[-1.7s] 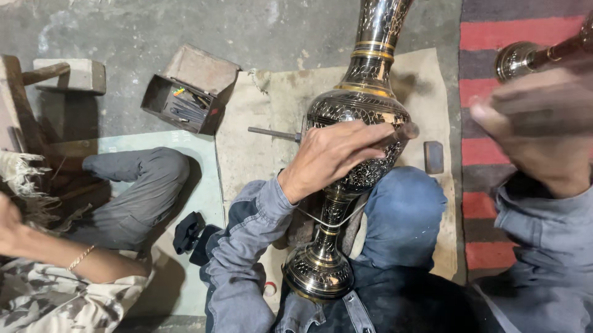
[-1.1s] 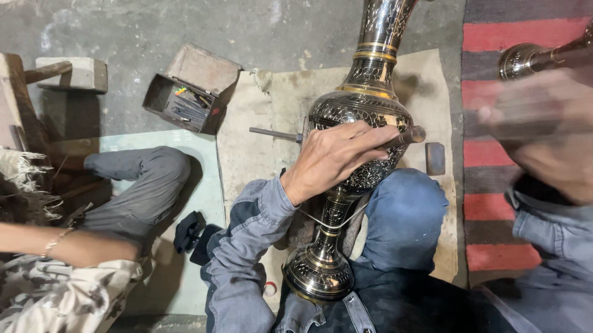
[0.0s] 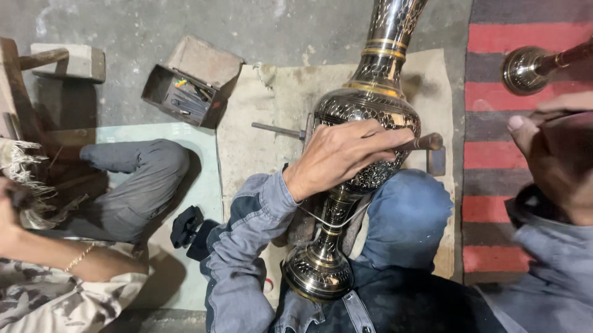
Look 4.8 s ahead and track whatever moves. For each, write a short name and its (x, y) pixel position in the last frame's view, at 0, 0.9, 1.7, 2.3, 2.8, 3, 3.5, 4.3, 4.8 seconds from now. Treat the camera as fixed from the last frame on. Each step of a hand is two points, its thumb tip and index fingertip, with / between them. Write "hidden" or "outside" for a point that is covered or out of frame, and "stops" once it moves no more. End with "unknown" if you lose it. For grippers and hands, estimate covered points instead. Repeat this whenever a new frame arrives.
metal engraving chisel: (413, 143) (406, 173) (407, 149) (409, 150) (410, 154) (409, 154) (310, 87) (417, 139) (418, 132)
wooden striking stick with red, black and white tape: (570, 139) (495, 173) (565, 135) (566, 134) (530, 152) (563, 167) (443, 172) (557, 147) (558, 113)
left hand: (390, 160)/(409, 131) (379, 177)/(409, 162) (387, 163)/(403, 136) (388, 161)/(407, 135) (387, 164)/(409, 141) (386, 163)/(408, 141) (326, 102)/(319, 77) (393, 156)/(422, 128) (397, 149)/(416, 116)
right hand: (511, 132)/(521, 129) (501, 142)/(518, 139) (503, 124)/(518, 115) (497, 121)/(505, 112) (511, 134)/(527, 126) (524, 152)/(543, 135) (422, 162)/(433, 155) (518, 129)/(554, 112) (506, 125)/(537, 112)

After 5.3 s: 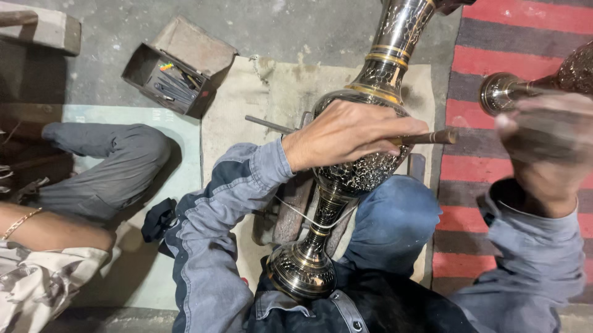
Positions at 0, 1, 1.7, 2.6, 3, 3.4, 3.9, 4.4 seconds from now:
metal engraving chisel: (423, 139) (425, 143) (421, 138) (391, 134) (352, 115) (345, 124) (348, 127) (348, 129)
wooden striking stick with red, black and white tape: (551, 130) (561, 146) (517, 132) (484, 151) (418, 167) (446, 89) (414, 66) (403, 75)
left hand: (397, 152)/(422, 124) (394, 150)/(427, 128) (396, 152)/(420, 125) (374, 138)/(389, 121) (362, 141)/(353, 108) (364, 140)/(347, 113) (361, 141)/(345, 118) (361, 142)/(346, 119)
right hand: (495, 120)/(522, 108) (510, 132)/(526, 129) (514, 134)/(525, 127) (509, 156)/(517, 157) (394, 169)/(413, 160) (480, 98)/(496, 69) (466, 86)/(469, 56) (458, 90)/(472, 68)

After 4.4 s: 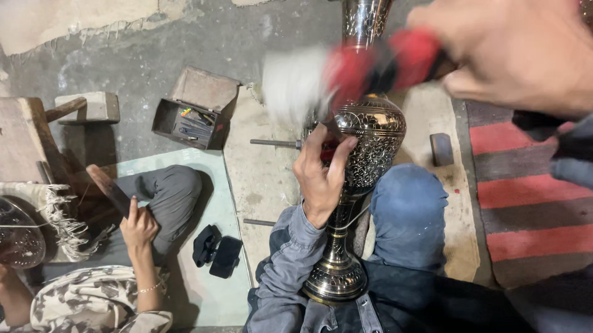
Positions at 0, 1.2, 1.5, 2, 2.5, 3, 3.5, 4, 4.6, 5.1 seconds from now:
metal engraving chisel: (334, 131) (340, 131) (341, 131) (335, 129) (353, 132) (344, 110) (329, 111) (328, 115) (317, 115) (318, 117)
wooden striking stick with red, black and white tape: (366, 70) (379, 74) (374, 82) (378, 69) (445, 89) (449, 65) (453, 39) (327, 53) (328, 56) (334, 64)
left hand: (349, 140)/(329, 123) (352, 140)/(341, 129) (350, 141)/(338, 130) (350, 137)/(333, 119) (356, 145)/(352, 123) (350, 133)/(338, 98) (350, 124)/(328, 107) (352, 125)/(326, 112) (342, 124)/(320, 111) (340, 126)/(322, 112)
right hand: (424, 70)/(430, 45) (431, 62)/(423, 45) (433, 69)/(432, 54) (446, 63)/(446, 38) (482, 89)/(490, 79) (430, 154)/(437, 148) (471, 60)/(475, 42) (420, 39)/outside (406, 40)/(377, 6) (413, 43)/(412, 21)

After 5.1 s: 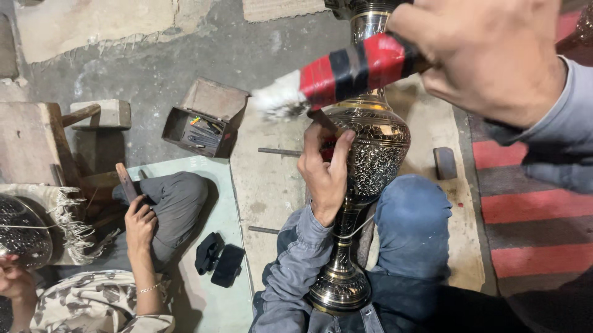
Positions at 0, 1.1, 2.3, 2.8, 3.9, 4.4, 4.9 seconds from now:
metal engraving chisel: (327, 124) (336, 123) (396, 133) (394, 138) (390, 135) (388, 130) (386, 131)
wooden striking stick with red, black and white tape: (345, 74) (384, 68) (543, 118) (494, 114) (493, 107) (519, 104) (471, 104)
left hand: (348, 133)/(330, 120) (351, 131)/(337, 118) (379, 153)/(396, 119) (380, 155)/(400, 126) (377, 154)/(399, 124) (376, 153)/(393, 119) (374, 156)/(390, 122)
right hand: (419, 56)/(419, 35) (449, 66)/(447, 34) (519, 103)/(549, 78) (479, 106)/(500, 95) (506, 94)/(507, 87) (497, 87)/(516, 87) (465, 94)/(476, 79)

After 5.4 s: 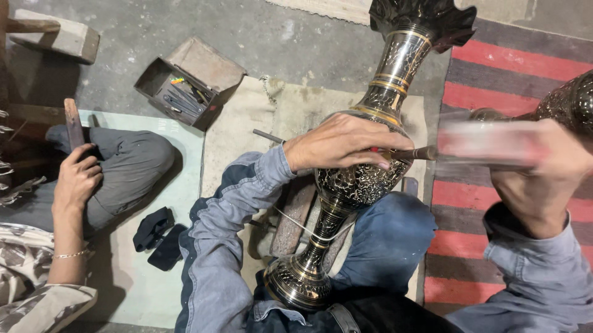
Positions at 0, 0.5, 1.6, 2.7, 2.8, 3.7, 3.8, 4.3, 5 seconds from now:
metal engraving chisel: (406, 154) (405, 148) (262, 121) (271, 195) (265, 185) (339, 161) (338, 156) hidden hidden
wooden striking stick with red, black and white tape: (491, 146) (517, 145) hidden (403, 191) (403, 191) (435, 129) (502, 115) (419, 130) (408, 132)
left hand: (387, 171)/(411, 143) (388, 165)/(409, 136) (282, 130)/(273, 114) (274, 205)/(278, 205) (272, 193)/(273, 193) (352, 167)/(346, 156) (350, 167)/(341, 151) (348, 170)/(343, 161) (349, 173)/(342, 160)
right hand: (497, 139)/(499, 135) (502, 134)/(503, 131) (386, 204)/(392, 207) (423, 148)/(428, 134) (402, 165)/(418, 158) (462, 134)/(470, 113) (455, 130)/(471, 107) (457, 139)/(455, 111) (442, 138)/(439, 117)

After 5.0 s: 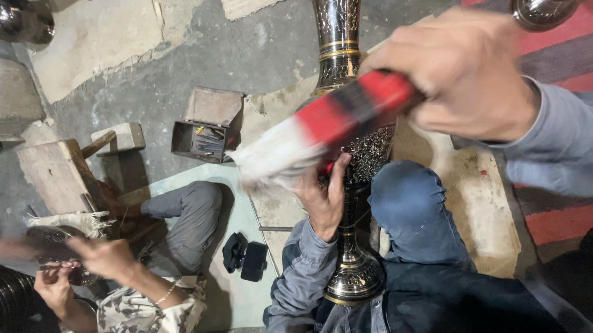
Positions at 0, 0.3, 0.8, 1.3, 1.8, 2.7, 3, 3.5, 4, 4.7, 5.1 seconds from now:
wooden striking stick with red, black and white tape: (338, 116) (353, 113) (340, 120) (350, 121) (334, 110) (341, 136) (341, 137) (365, 149) (354, 156) (450, 138) (379, 138)
left hand: (342, 159)/(325, 151) (341, 164)/(332, 151) (341, 161)/(331, 156) (333, 161)/(330, 153) (339, 154)/(326, 151) (336, 169)/(331, 167) (340, 165)/(328, 158) (338, 167)/(326, 164) (335, 181)/(330, 169) (341, 168)/(335, 159) (338, 180)/(336, 177)
right hand: (396, 93)/(375, 78) (396, 91)/(370, 83) (402, 84)/(395, 70) (421, 94)/(408, 72) (422, 76)/(398, 58) (407, 118)/(394, 94) (397, 100)/(404, 88) (386, 121)/(385, 100) (439, 135)/(424, 100) (416, 136)/(392, 109) (440, 123)/(425, 105)

